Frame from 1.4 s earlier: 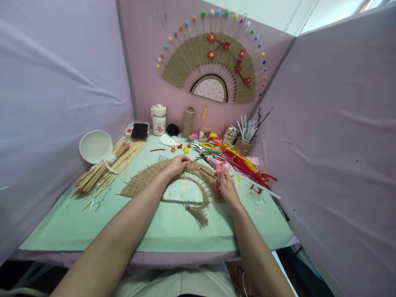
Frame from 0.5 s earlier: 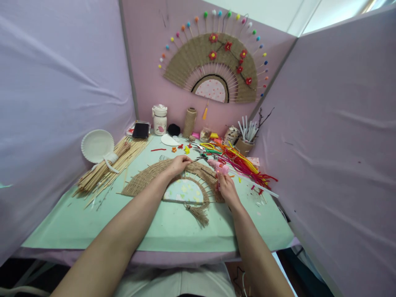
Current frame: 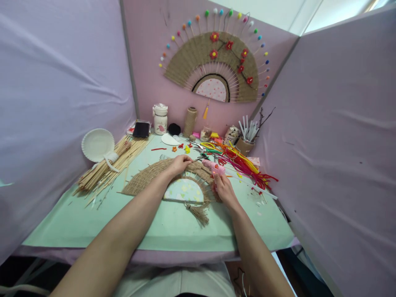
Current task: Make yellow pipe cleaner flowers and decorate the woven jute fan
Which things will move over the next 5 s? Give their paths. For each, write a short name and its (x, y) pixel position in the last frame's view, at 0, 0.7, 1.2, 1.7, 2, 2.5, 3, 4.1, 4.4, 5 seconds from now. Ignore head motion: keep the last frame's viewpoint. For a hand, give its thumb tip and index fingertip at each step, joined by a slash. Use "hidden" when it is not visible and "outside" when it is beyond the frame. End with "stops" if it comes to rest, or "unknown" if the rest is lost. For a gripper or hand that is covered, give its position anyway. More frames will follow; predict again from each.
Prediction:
pink hot glue gun: (215, 168) (214, 169) (214, 169) (214, 169) (215, 169) (229, 175) stops
right hand: (215, 172)/(210, 177) (213, 173)/(212, 183) (212, 173)/(212, 185) (212, 173)/(212, 186) (213, 173)/(211, 183) (229, 178)/(222, 183) stops

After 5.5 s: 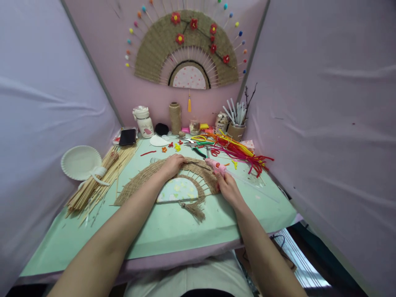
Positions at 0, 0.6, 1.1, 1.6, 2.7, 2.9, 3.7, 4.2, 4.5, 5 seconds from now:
pink hot glue gun: (218, 167) (217, 167) (217, 168) (217, 168) (215, 168) (216, 169) (217, 167) (217, 167) (228, 166) (255, 178)
left hand: (183, 163)/(188, 163) (191, 160)/(195, 160) (191, 161)/(193, 163) (193, 156)/(193, 158) (182, 167)/(188, 164) (181, 167)/(188, 164) (178, 165)/(187, 161) (179, 166)/(187, 163) (179, 163)/(186, 157) (177, 161)/(179, 156)
right hand: (216, 171)/(212, 176) (217, 171)/(213, 178) (217, 172)/(213, 176) (216, 172)/(210, 172) (214, 173)/(210, 174) (214, 173)/(209, 173) (216, 171)/(213, 177) (217, 171)/(213, 176) (228, 170)/(223, 175) (256, 182)/(258, 182)

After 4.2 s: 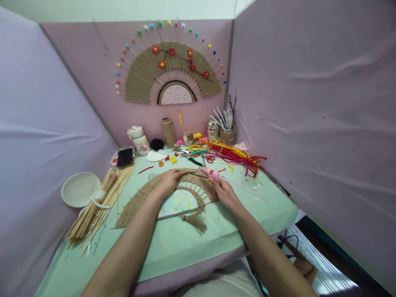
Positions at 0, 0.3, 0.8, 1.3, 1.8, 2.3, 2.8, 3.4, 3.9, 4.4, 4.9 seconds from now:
pink hot glue gun: (212, 174) (222, 172) (252, 179) (246, 187) (243, 184) (239, 182) stops
left hand: (177, 179)/(185, 174) (176, 176)/(182, 169) (174, 174)/(175, 168) (176, 174)/(179, 168) (178, 178)/(183, 172) stops
right hand: (212, 178)/(210, 184) (222, 176)/(219, 181) (253, 183)/(255, 183) (249, 189)/(251, 186) (210, 171)/(203, 164) (196, 173)/(187, 163) (194, 174)/(186, 164) (194, 168)/(189, 160) (207, 155)/(207, 157) (216, 134)/(217, 136) (230, 126)/(233, 129)

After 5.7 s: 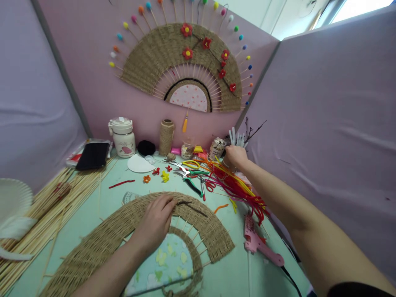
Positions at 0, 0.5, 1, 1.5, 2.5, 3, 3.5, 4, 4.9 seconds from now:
small thin twig piece: hidden hidden hidden hidden (257, 126) (262, 130) (252, 136) (256, 123) (134, 202)
left hand: (170, 211)/(178, 202) (172, 210)/(178, 202) (171, 210)/(178, 203) (172, 210)/(178, 203) (171, 210)/(178, 203) (171, 210)/(177, 203) (172, 210)/(176, 203) (168, 208)/(175, 200) (149, 199)/(141, 196)
right hand: (229, 151)/(228, 152) (235, 137)/(233, 136) (241, 134)/(238, 132) (236, 138)/(233, 138) (245, 149)/(244, 148) (245, 146)/(244, 146) (254, 133)/(253, 135) (267, 114)/(265, 116) (204, 208)/(202, 208)

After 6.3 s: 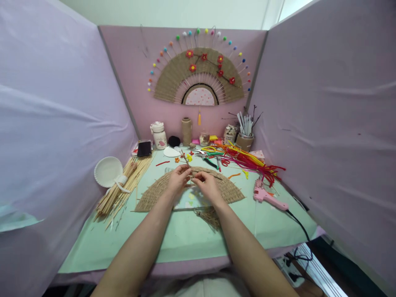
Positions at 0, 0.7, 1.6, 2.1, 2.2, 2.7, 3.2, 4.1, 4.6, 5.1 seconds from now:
small thin twig piece: (186, 162) (204, 162) hidden hidden hidden hidden hidden hidden hidden hidden
long forked twig: hidden hidden hidden hidden hidden hidden hidden hidden (237, 114) (251, 112)
dark budded branch: (254, 120) (254, 120) (254, 120) (253, 119) (254, 119) (252, 120) (244, 115) (243, 114) (250, 107) (258, 99)
left hand: (193, 169)/(189, 167) (198, 175)/(200, 172) (193, 172)/(195, 171) (192, 172)/(196, 171) (192, 172)/(195, 171) (192, 172)/(195, 172) (192, 173)/(195, 173) (193, 178)/(196, 175) stops
right hand: (193, 178)/(193, 179) (201, 170)/(200, 170) (254, 127)/(253, 127) (243, 132)/(244, 133) (242, 133)/(243, 134) (249, 126)/(250, 127) (250, 111)/(249, 112) (243, 107)/(242, 108) (237, 110)/(239, 108) unknown

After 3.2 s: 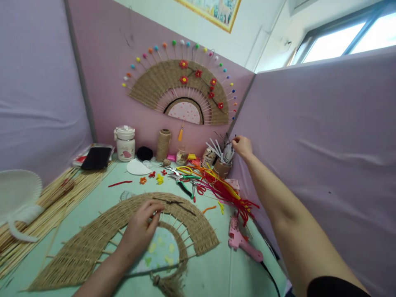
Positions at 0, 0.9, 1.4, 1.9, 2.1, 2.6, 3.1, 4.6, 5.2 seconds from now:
long forked twig: hidden hidden (219, 139) (233, 141) (238, 141) (242, 144) (233, 136) (151, 195) (149, 195)
dark budded branch: (228, 144) (227, 141) (234, 137) (243, 132) (246, 130) (247, 131) (240, 130) (224, 147) (226, 151)
left hand: (159, 211)/(164, 210) (159, 218)/(166, 212) (158, 219)/(165, 213) (160, 217)/(166, 213) (161, 218)/(167, 214) (162, 219)/(168, 216) (165, 218)/(169, 212) (152, 201)/(153, 205) (150, 200)/(151, 205)
right hand: (234, 141)/(232, 141) (226, 134)/(226, 134) (220, 135)/(223, 134) unknown

